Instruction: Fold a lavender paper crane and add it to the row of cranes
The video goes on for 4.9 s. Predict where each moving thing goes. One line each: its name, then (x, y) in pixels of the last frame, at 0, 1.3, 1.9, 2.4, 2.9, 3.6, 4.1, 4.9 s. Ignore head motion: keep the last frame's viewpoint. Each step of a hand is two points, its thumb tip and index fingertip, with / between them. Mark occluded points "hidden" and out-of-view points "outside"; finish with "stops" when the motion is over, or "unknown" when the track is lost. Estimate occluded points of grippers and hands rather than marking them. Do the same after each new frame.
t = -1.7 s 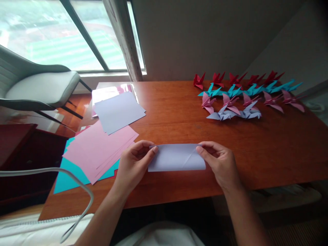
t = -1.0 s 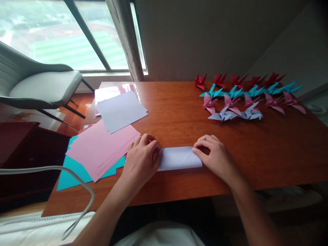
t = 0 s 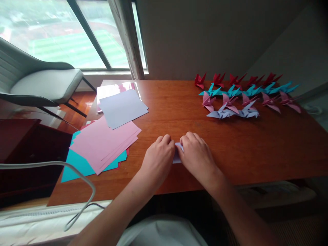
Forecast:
left hand: (170, 149)/(171, 151) (171, 159)/(175, 153) (174, 168)/(176, 156) (174, 192)/(177, 157) (161, 201)/(177, 162) (154, 205)/(171, 164) (161, 204)/(161, 166) (179, 202)/(179, 162)
right hand: (180, 144)/(182, 145) (182, 156)/(180, 147) (186, 163)/(177, 151) (189, 173)/(178, 158) (192, 175)/(179, 160) (193, 175)/(181, 161) (193, 175)/(181, 161) (219, 179)/(208, 163)

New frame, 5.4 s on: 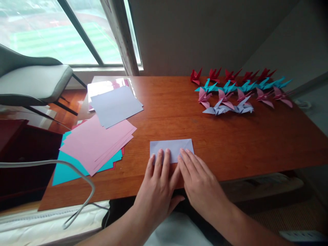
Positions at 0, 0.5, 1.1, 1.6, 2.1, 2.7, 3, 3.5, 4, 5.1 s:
lavender paper sheet: (172, 150) (171, 151) (171, 151) (171, 151) (177, 151) (177, 156) (179, 161) (180, 180) (173, 184) (179, 179)
left hand: (185, 197)/(182, 161) (163, 190)/(155, 161) (161, 191)/(154, 161) (161, 195)/(159, 166) (162, 176)/(162, 155) (170, 168)/(175, 151) (169, 170)/(173, 167) (160, 195)/(172, 188) (160, 191)/(167, 187) (150, 180)/(160, 176)
right hand: (185, 174)/(178, 157) (185, 174)/(179, 157) (195, 179)/(195, 160) (194, 165)/(195, 147) (195, 172)/(191, 161) (193, 183)/(189, 170) (200, 179)/(194, 164) (198, 165)/(194, 152) (196, 180)/(173, 172) (206, 172)/(200, 172)

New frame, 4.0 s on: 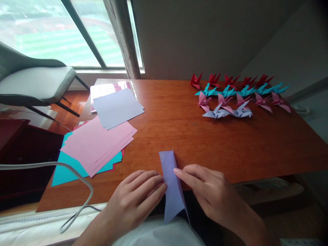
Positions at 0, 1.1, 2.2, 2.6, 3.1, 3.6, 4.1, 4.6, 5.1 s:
lavender paper sheet: (173, 187) (179, 182) (178, 178) (174, 178) (180, 163) (178, 170) (177, 168) (178, 168) (181, 169)
left hand: (160, 193)/(167, 189) (151, 182)/(160, 178) (155, 188)/(161, 182) (163, 186)/(161, 186) (168, 174)/(161, 157) (163, 165)/(163, 167) (163, 164)/(162, 165) (164, 164)/(163, 165) (160, 162)/(159, 166)
right hand: (196, 183)/(174, 174) (206, 175)/(201, 175) (205, 179)/(201, 176) (196, 184)/(194, 181) (195, 169)/(198, 167) (199, 166)/(198, 164) (202, 162)/(202, 159) (204, 159)/(203, 160) (206, 161)/(205, 160)

